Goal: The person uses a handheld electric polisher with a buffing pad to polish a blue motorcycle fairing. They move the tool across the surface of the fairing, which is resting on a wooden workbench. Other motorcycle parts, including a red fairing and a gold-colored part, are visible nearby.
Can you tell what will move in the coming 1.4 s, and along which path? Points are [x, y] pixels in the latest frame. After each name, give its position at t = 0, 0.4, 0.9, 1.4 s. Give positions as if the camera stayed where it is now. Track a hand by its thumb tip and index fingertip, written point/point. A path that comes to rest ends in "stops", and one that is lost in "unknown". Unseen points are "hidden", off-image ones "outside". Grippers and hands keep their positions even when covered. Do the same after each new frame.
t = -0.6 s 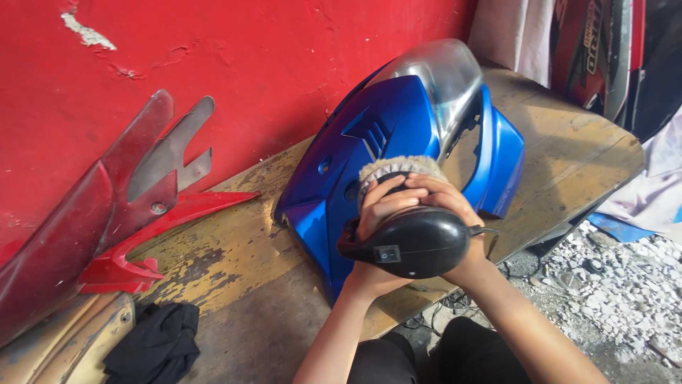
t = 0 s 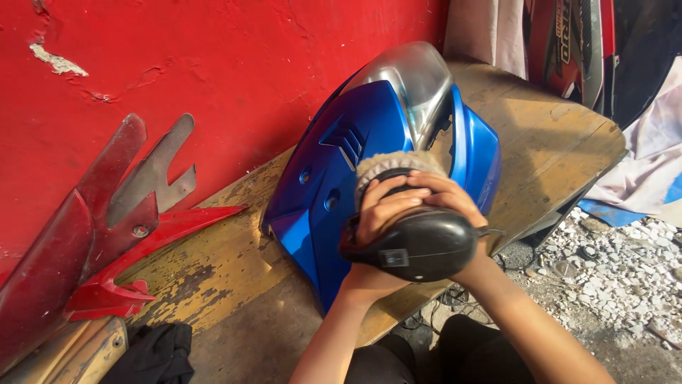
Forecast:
black electric polisher with wool buffing pad: [410, 222] [445, 221] [458, 215] [450, 188]
left hand: [442, 237]/[425, 205] [482, 243]/[464, 202] [490, 238]/[475, 200] [478, 211]/[467, 175]
right hand: [411, 223]/[430, 200] [448, 218]/[468, 202] [457, 221]/[487, 197] [441, 196]/[457, 161]

